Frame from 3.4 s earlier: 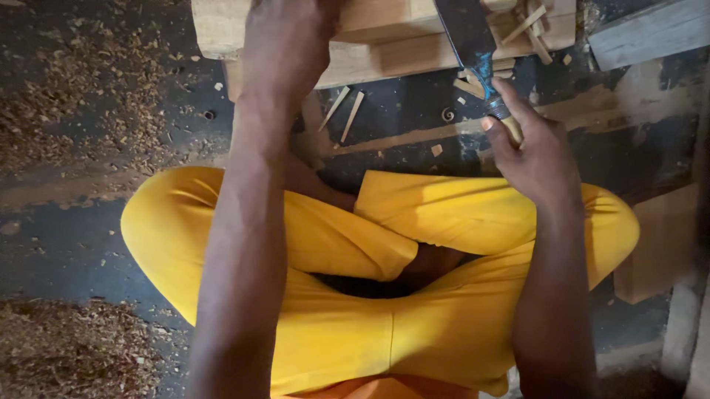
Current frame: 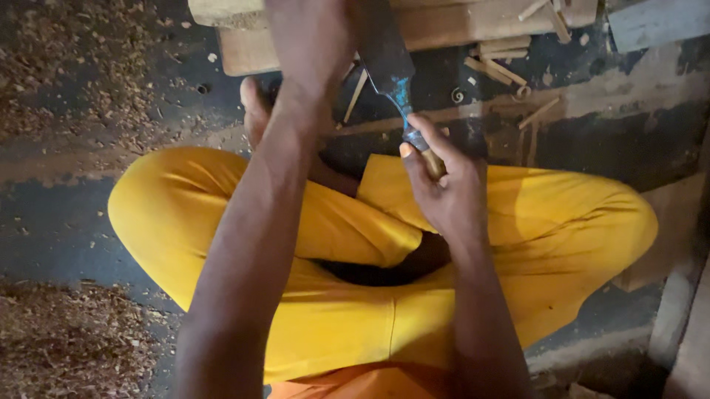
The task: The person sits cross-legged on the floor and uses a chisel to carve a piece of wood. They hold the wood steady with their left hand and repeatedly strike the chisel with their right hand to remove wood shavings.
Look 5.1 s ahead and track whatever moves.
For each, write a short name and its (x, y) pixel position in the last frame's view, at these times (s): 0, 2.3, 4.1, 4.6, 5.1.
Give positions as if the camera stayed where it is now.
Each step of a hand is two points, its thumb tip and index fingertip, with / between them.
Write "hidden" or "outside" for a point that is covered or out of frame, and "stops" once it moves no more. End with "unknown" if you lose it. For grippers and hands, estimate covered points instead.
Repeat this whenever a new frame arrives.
wide chisel with blue neck and wooden handle: (397, 84) (386, 39) (392, 77) (380, 79) (371, 41)
right hand: (404, 150)/(412, 120) (389, 115)/(394, 66) (392, 154)/(404, 117) (381, 152)/(389, 118) (371, 116)/(380, 70)

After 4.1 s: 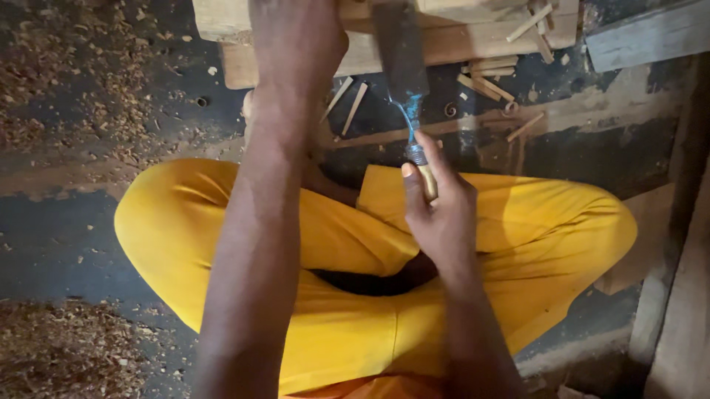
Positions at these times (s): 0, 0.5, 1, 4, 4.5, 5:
wide chisel with blue neck and wooden handle: (408, 95) (396, 97) (388, 61) (389, 105) stops
right hand: (407, 169)/(419, 134) (397, 168)/(405, 134) (387, 132)/(397, 88) (392, 178)/(400, 142) (391, 174)/(397, 137) (392, 163)/(399, 129)

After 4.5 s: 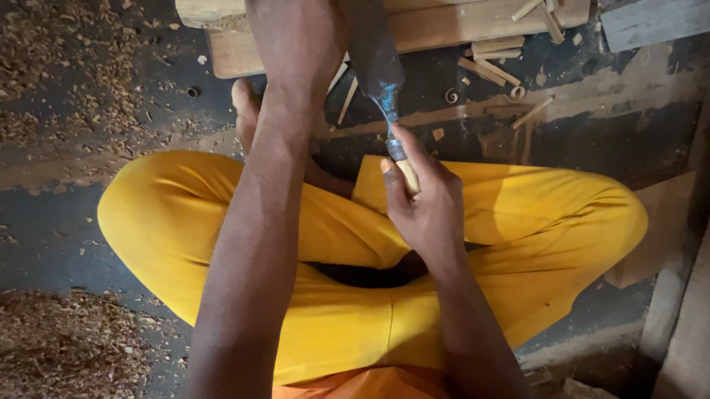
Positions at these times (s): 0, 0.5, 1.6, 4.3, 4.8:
wide chisel with blue neck and wooden handle: (384, 91) (385, 88) (359, 1) (389, 96) (380, 93)
right hand: (388, 166)/(395, 127) (389, 155)/(397, 119) (351, 73)/(359, 18) (391, 169)/(397, 131) (384, 165)/(389, 128)

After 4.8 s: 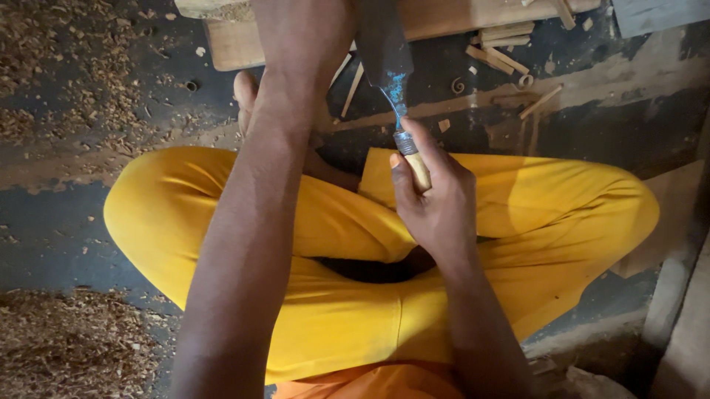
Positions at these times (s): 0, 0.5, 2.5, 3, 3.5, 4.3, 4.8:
wide chisel with blue neck and wooden handle: (393, 82) (381, 37) (384, 84) (386, 83) (401, 95) (379, 65) (382, 56)
right hand: (396, 158)/(402, 119) (398, 148)/(404, 121) (387, 155)/(395, 121) (389, 156)/(394, 120) (405, 144)/(411, 116) (375, 91)/(385, 50) (376, 71)/(382, 14)

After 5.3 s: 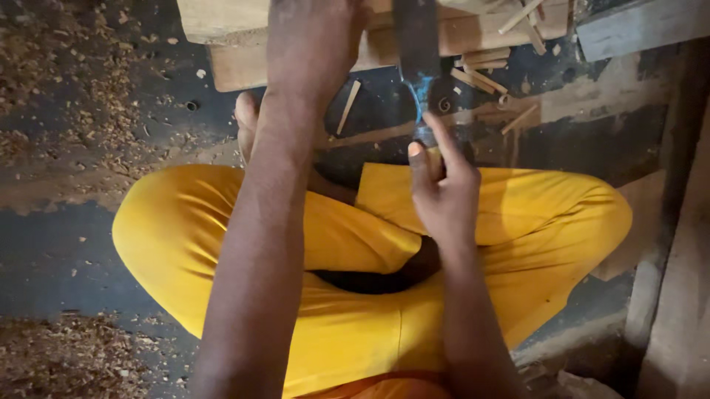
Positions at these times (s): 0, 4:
wide chisel with blue neck and wooden handle: (420, 80) (397, 95)
left hand: (358, 11)/(352, 9) (371, 56)/(368, 42)
right hand: (412, 146)/(427, 109) (402, 155)/(407, 121)

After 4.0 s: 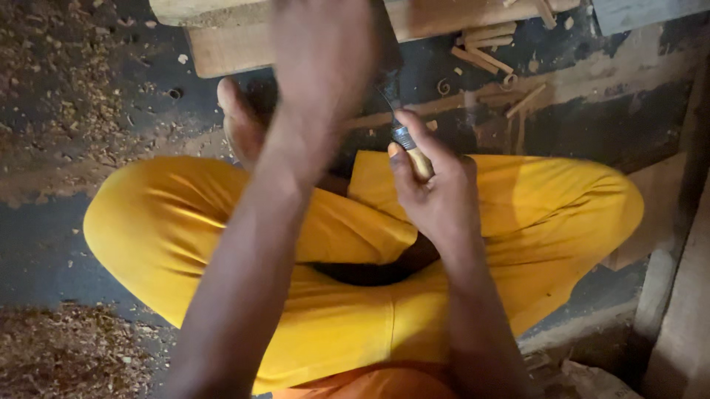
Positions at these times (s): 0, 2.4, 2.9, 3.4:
wide chisel with blue neck and wooden handle: (389, 84) (412, 76) (371, 34) outside
right hand: (395, 150)/(400, 113) (414, 148)/(429, 111) (374, 91)/(382, 45) (352, 45)/outside

